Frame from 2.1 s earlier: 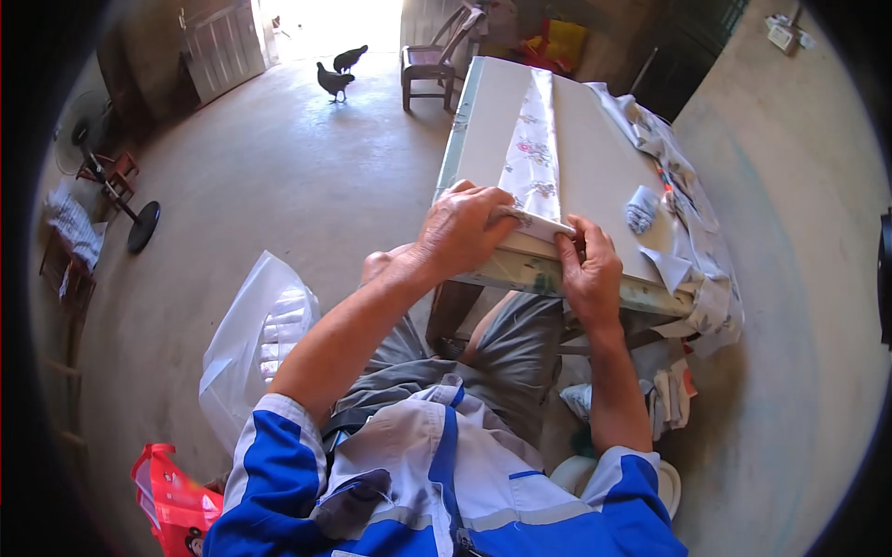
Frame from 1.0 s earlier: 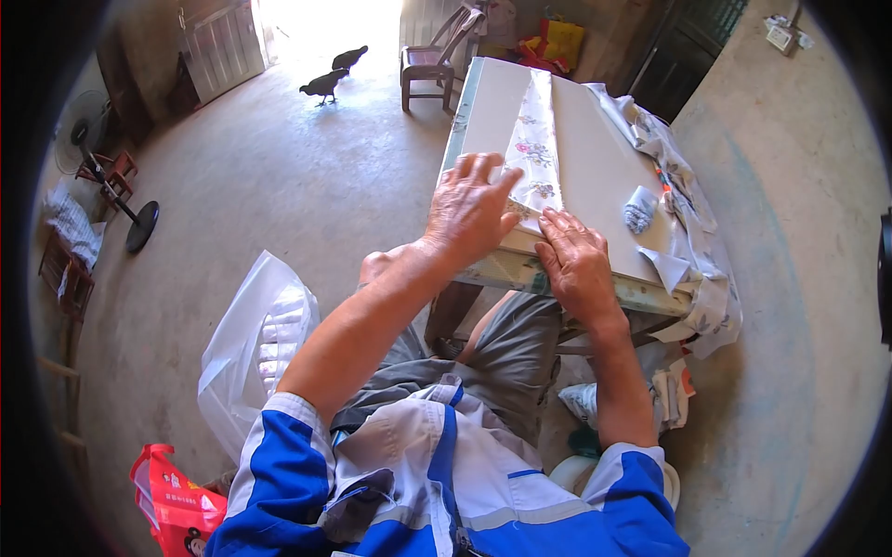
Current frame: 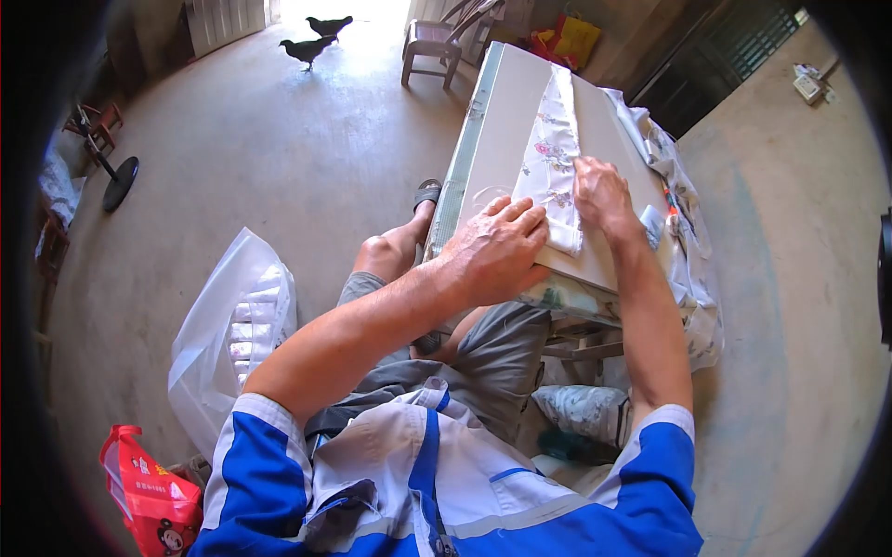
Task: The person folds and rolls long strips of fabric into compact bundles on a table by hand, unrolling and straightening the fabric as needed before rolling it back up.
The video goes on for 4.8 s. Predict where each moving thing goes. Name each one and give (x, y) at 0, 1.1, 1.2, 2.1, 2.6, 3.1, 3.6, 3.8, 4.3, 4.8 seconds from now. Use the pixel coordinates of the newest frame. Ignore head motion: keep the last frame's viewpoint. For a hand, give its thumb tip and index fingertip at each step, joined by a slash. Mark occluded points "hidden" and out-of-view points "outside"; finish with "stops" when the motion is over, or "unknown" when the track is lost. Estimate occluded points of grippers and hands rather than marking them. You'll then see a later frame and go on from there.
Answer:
white floral fabric strip: (552, 167) (553, 147) (551, 146) (522, 129) (537, 142) (537, 134) (506, 109) (515, 132) (533, 124) (521, 128)
left hand: (541, 275)/(544, 228) (568, 237)/(552, 221) (568, 233)/(557, 220) (495, 157)/(500, 143) (504, 179)/(509, 169) (496, 169)/(501, 153) (495, 146)/(498, 128) (492, 157)/(496, 136) (491, 164)/(495, 142) (490, 177)/(497, 154)
right hand: (579, 175)/(577, 169) (579, 117)/(587, 114) (574, 119)/(585, 116) (554, 33)/(552, 37) (573, 67)/(573, 65) (556, 68)/(568, 66) (533, 15)/(534, 17) (545, 50)/(552, 55) (558, 37)/(561, 42) (560, 50)/(559, 53)

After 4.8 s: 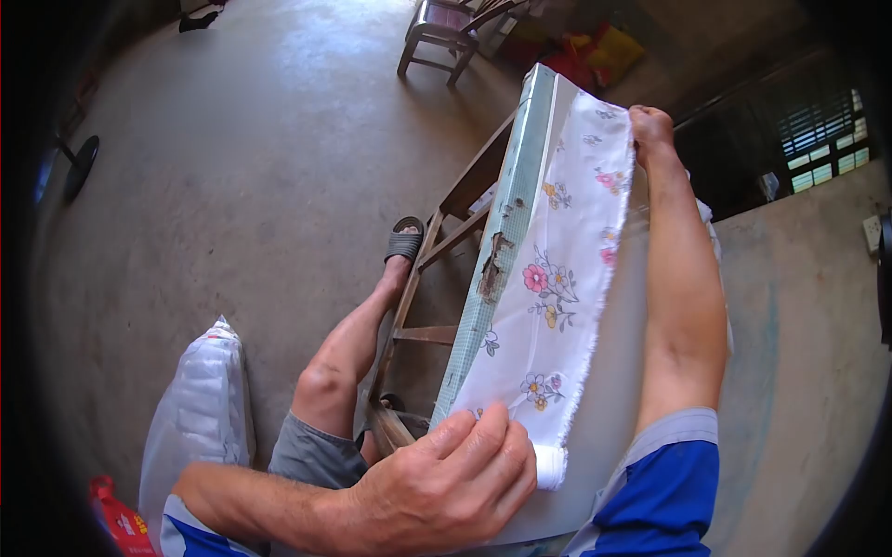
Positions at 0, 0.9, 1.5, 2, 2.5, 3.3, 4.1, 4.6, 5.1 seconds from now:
white floral fabric strip: (560, 272) (582, 335) (567, 308) (564, 320) (565, 326) outside (344, 24) (555, 315) (675, 414)
left hand: (495, 472)/(516, 438) outside outside (468, 556)/(485, 531) outside/(475, 543) unknown
right hand: (633, 104)/(629, 105) (597, 111)/(617, 107) (629, 57)/(618, 60) (626, 110)/(644, 127) (627, 129)/(632, 125) outside (602, 27)/(606, 17) (653, 111)/(679, 113) (680, 231)/(677, 204)

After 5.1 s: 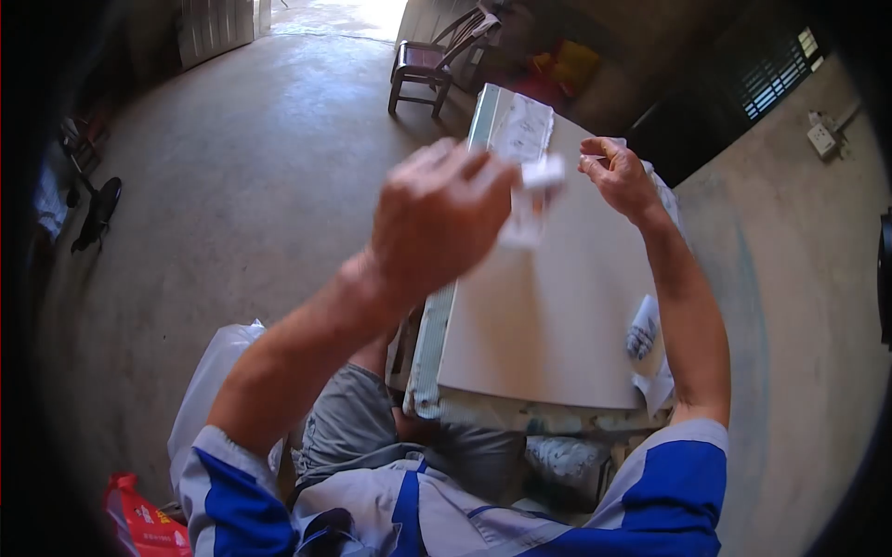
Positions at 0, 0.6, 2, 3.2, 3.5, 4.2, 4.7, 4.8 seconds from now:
white floral fabric strip: (524, 174) (533, 257) (537, 299) (537, 271) (538, 273) (539, 289) (538, 308) (538, 309)
left hand: (494, 187)/(503, 182) (506, 346)/(512, 336) (482, 372)/(491, 359) (519, 374)/(535, 338) (520, 399)/(529, 335) (511, 401)/(524, 370) (496, 400)/(510, 381) (496, 399)/(509, 381)
right hand: (584, 157)/(584, 144) (593, 338)/(594, 318) (545, 383)/(550, 369) (543, 346)/(556, 324) (531, 364)/(547, 329) (525, 400)/(539, 369) (533, 404)/(538, 382) (535, 404)/(541, 383)

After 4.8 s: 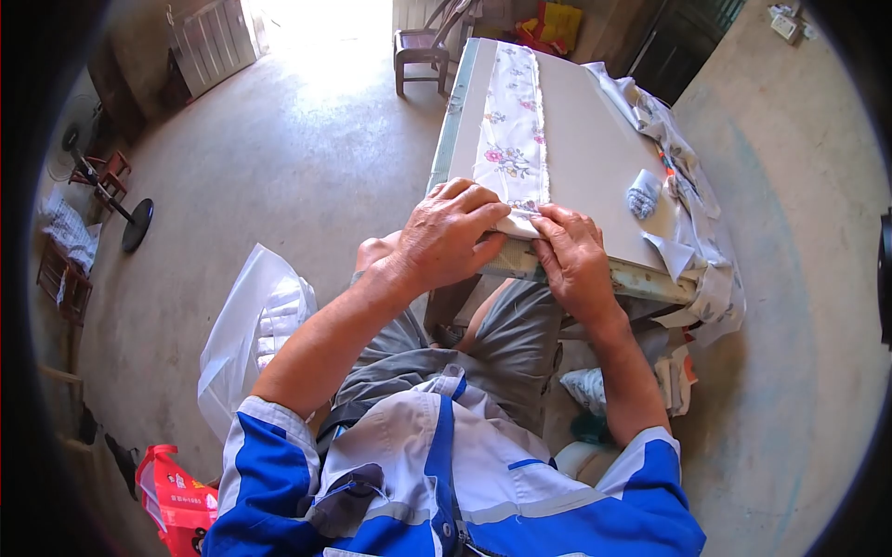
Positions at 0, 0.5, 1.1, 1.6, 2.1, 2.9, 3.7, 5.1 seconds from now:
white floral fabric strip: (513, 142) (512, 138) (513, 134) (510, 128) (507, 122) (513, 140) (513, 136) (512, 126)
left hand: (497, 236)/(504, 213) (484, 213)/(490, 198) (491, 198)/(487, 168) (487, 192)/(479, 148) (528, 252)/(520, 190) (508, 242)/(511, 216) (492, 215)/(500, 201) (494, 201)/(476, 158)
right hand: (538, 243)/(537, 217) (546, 225)/(547, 205) (545, 209)/(554, 185) (543, 204)/(553, 178) (531, 206)/(532, 182) (536, 246)/(537, 217) (546, 228)/(546, 209) (545, 202)/(562, 181)

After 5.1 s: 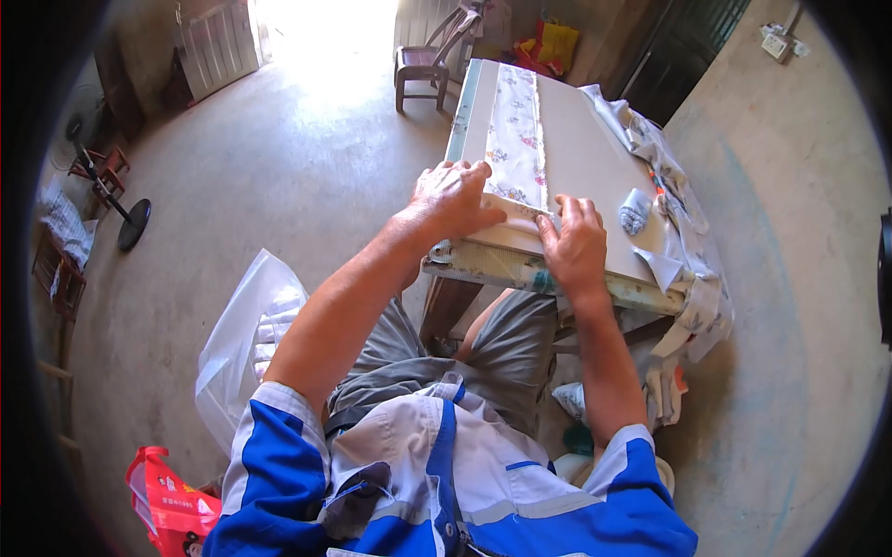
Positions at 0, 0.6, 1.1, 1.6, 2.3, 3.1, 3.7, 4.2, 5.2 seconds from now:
left hand: (497, 216)/(480, 175) (512, 226)/(525, 194) (503, 238)/(510, 216) (503, 251)/(509, 232) (497, 219)/(500, 202) (494, 214)/(488, 179) (494, 215)/(482, 177) (505, 234)/(511, 207) (500, 237)/(501, 222)
right hand: (544, 217)/(560, 199) (496, 256)/(520, 204) (513, 253)/(518, 215) (535, 257)/(538, 232) (548, 231)/(553, 208) (543, 221)/(560, 198) (502, 253)/(528, 207) (516, 251)/(534, 211) (547, 245)/(549, 221)

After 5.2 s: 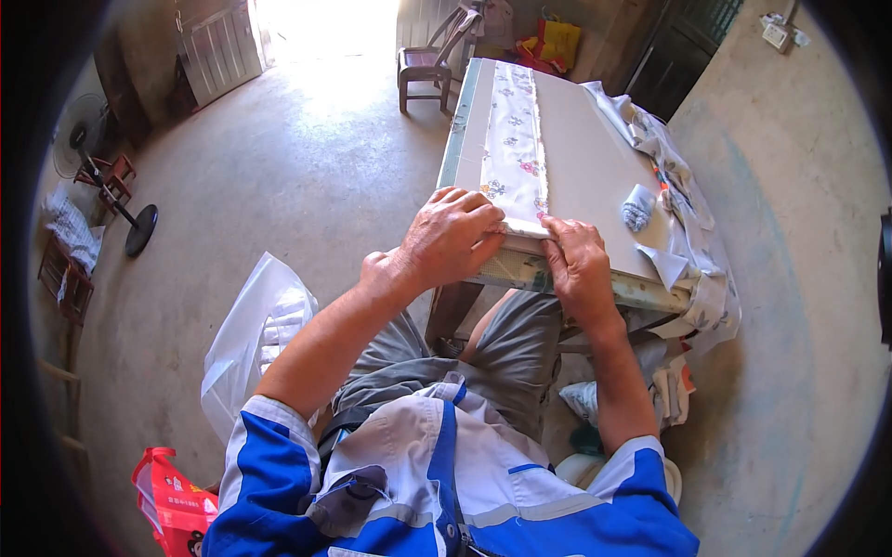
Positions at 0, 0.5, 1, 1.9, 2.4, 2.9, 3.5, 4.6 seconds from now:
left hand: (498, 237)/(498, 221) (495, 210)/(494, 197) (497, 203)/(489, 182) (497, 202)/(480, 178) (519, 230)/(528, 202) (488, 232)/(491, 202) (496, 249)/(499, 203) (490, 253)/(503, 215)
right hand: (546, 243)/(547, 219) (549, 226)/(554, 203) (545, 218)/(561, 194) (486, 249)/(512, 200) (510, 248)/(537, 204) (514, 254)/(538, 212) (519, 260)/(536, 217) (562, 239)/(570, 228)

